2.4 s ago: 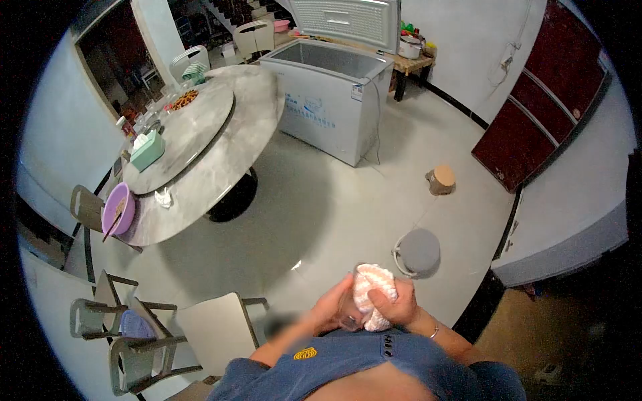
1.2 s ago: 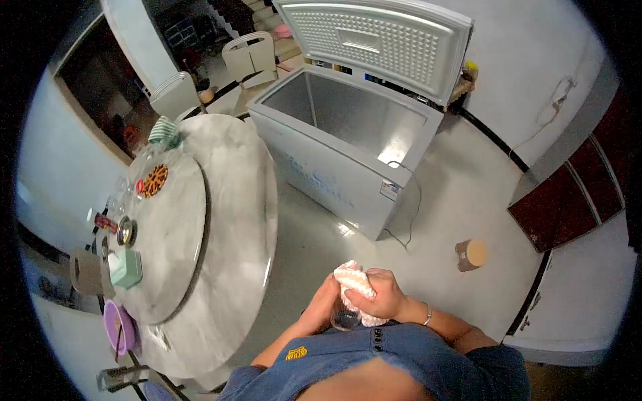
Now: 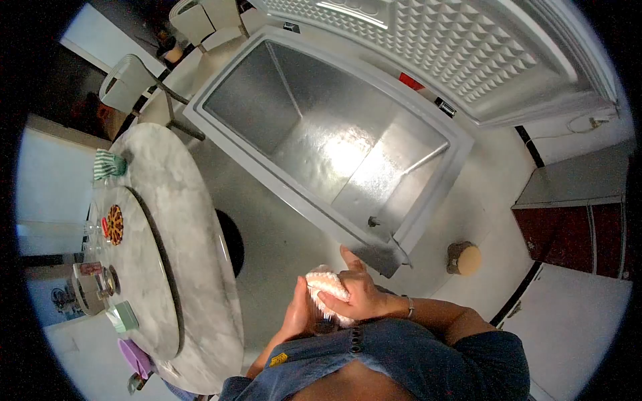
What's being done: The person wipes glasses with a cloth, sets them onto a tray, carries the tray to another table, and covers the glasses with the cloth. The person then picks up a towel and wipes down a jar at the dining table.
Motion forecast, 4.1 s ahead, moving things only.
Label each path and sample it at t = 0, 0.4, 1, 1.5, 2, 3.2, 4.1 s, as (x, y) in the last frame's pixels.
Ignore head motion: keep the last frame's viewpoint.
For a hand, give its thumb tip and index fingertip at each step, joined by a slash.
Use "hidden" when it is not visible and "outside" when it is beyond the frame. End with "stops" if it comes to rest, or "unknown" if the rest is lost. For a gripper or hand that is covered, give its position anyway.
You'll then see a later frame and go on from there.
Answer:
pink and white striped cloth: (329, 289) (326, 278) (325, 272) (326, 277) (335, 281) (319, 317) (293, 388)
clear ribbed drinking glass: (323, 316) (321, 307) (322, 305) (324, 309) (332, 315) (320, 338) (295, 388)
left hand: (298, 276)/(327, 273) (296, 268)/(324, 265) (295, 267)/(321, 262) (296, 273)/(321, 266) (302, 275)/(329, 267) (286, 302)/(315, 299) (266, 366)/(293, 356)
right hand: (323, 296)/(320, 282) (322, 289)/(322, 278) (320, 283)/(317, 268) (321, 291)/(319, 276) (331, 298)/(328, 281) (314, 322)/(310, 310) (287, 392)/(284, 381)

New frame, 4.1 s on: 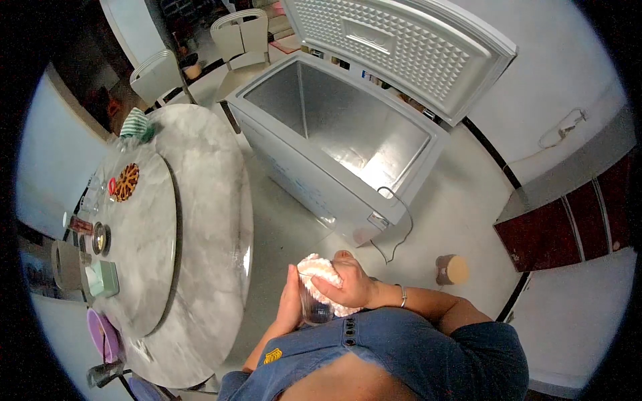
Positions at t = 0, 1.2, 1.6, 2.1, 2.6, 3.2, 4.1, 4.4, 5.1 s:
pink and white striped cloth: (322, 278) (303, 312) (290, 336) (301, 321) (327, 347) (351, 326) outside outside outside
clear ribbed drinking glass: (315, 304) (302, 335) (296, 354) (299, 338) (341, 351) (399, 362) outside outside outside
left hand: (289, 265)/(317, 261) (283, 307)/(294, 288) (272, 325)/(290, 311) (260, 327)/(292, 303) (318, 335)/(320, 310) (414, 362)/(395, 368) outside/(309, 395) outside outside
right hand: (315, 283)/(312, 270) (294, 315)/(293, 305) (286, 337)/(278, 332) (325, 353)/(309, 321) (364, 371)/(346, 349) (380, 322)/(359, 329) outside outside outside

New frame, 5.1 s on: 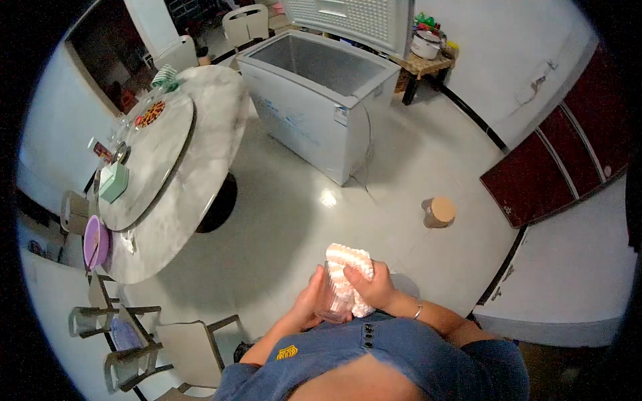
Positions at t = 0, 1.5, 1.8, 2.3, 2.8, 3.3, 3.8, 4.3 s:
pink and white striped cloth: (349, 273) (291, 387) (273, 400) (225, 364) outside outside outside hidden
clear ribbed drinking glass: (333, 300) (285, 397) outside (258, 394) outside outside outside outside
left hand: (320, 266)/(347, 269) (265, 377)/(291, 373) (250, 383)/(278, 379) (231, 379)/(257, 370) outside outside outside outside
right hand: (344, 273)/(341, 266) (287, 392)/(288, 382) outside/(268, 398) (250, 391)/(237, 371) outside outside outside unknown

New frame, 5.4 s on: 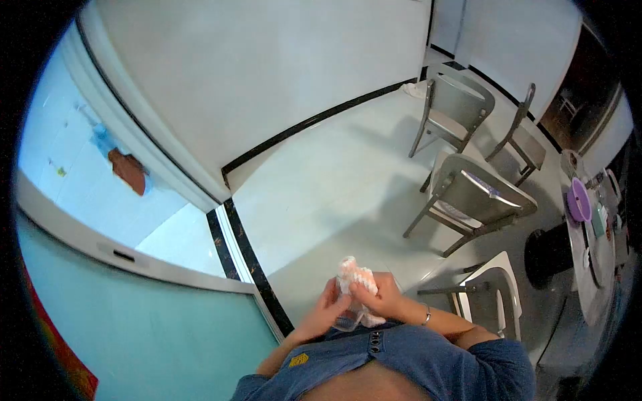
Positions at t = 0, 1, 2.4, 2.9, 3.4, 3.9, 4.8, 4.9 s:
pink and white striped cloth: (357, 283) (353, 100) (394, 38) (415, 35) (437, 34) (470, 35) (495, 52) (500, 54)
clear ribbed drinking glass: (348, 313) (342, 125) (384, 47) (405, 37) (428, 36) (461, 38) (502, 49) (505, 50)
left hand: (341, 289)/(346, 278) (343, 111)/(345, 115) (386, 41)/(393, 47) (410, 35)/(415, 40) (433, 34)/(436, 40) (462, 35)/(466, 41) (499, 49)/(503, 49) (501, 48)/(506, 50)
right hand: (353, 285)/(359, 290) (347, 98)/(350, 108) (392, 35)/(392, 41) (412, 32)/(413, 36) (435, 31)/(435, 36) (465, 34)/(471, 36) (503, 55)/(500, 57) (506, 55)/(504, 58)

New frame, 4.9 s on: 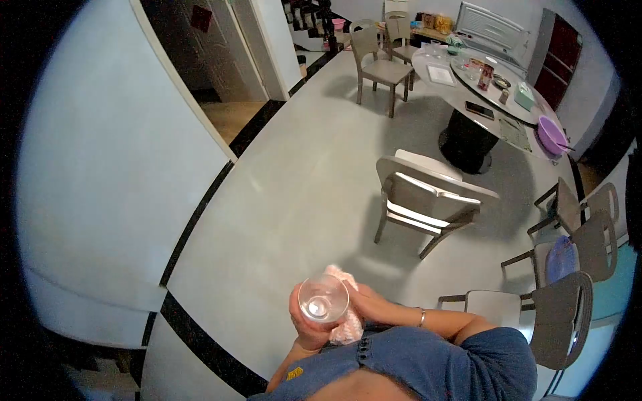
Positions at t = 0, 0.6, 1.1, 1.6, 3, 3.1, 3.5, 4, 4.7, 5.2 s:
pink and white striped cloth: (346, 319) (290, 152) (298, 106) (311, 74) (403, 44) (407, 45) (418, 52) (433, 64) (432, 65) (432, 55)
clear ribbed drinking glass: (323, 299) (280, 167) (284, 111) (295, 68) (395, 35) (401, 36) (426, 42) (444, 54) stops
left hand: (343, 325)/(298, 288) (276, 157)/(292, 163) (287, 112)/(296, 117) (294, 80)/(303, 77) (394, 41)/(399, 46) (400, 40)/(405, 46) (426, 43)/(429, 50) (445, 54)/(445, 63) (437, 60)/(442, 63) (426, 52)/(429, 48)
right hand: (342, 287)/(339, 290) (290, 163)/(291, 158) (296, 106)/(296, 109) (318, 68)/(314, 74) (393, 46)/(406, 40) (398, 47)/(412, 41) (422, 52)/(437, 50) (438, 61)/(451, 68) (442, 62)/(451, 71) (441, 53)/(442, 59)

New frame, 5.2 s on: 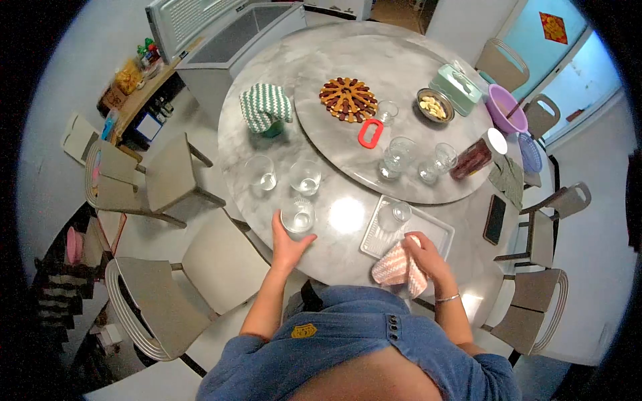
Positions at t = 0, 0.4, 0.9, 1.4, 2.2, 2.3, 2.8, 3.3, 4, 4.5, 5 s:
pink and white striped cloth: (399, 267) (365, 232) (380, 276) (415, 289) (395, 285) (395, 282) (416, 286) (444, 263) (413, 265) (420, 269) (410, 268)
clear drinking glass: (298, 218) (305, 219) (345, 247) (381, 274) (364, 283) (371, 275) (380, 290) (390, 259) (390, 239) (383, 227) (383, 227)
left hand: (311, 237)/(282, 212) (323, 232)/(290, 207) (359, 275)/(334, 217) (379, 305)/(368, 235) (370, 258)/(383, 250) (373, 272)/(382, 264) (377, 275)/(382, 254) (379, 279)/(385, 233) (383, 255)/(383, 222) (355, 232)/(341, 215) (321, 188)/(287, 172)
right hand: (408, 240)/(407, 238) (379, 249)/(377, 229) (361, 243)/(351, 231) (427, 261)/(419, 255) (396, 259)/(393, 260) (406, 258)/(398, 261) (420, 260)/(408, 258) (459, 259)/(453, 245) (407, 254)/(409, 235) (419, 254)/(423, 248) (404, 269)/(415, 253)

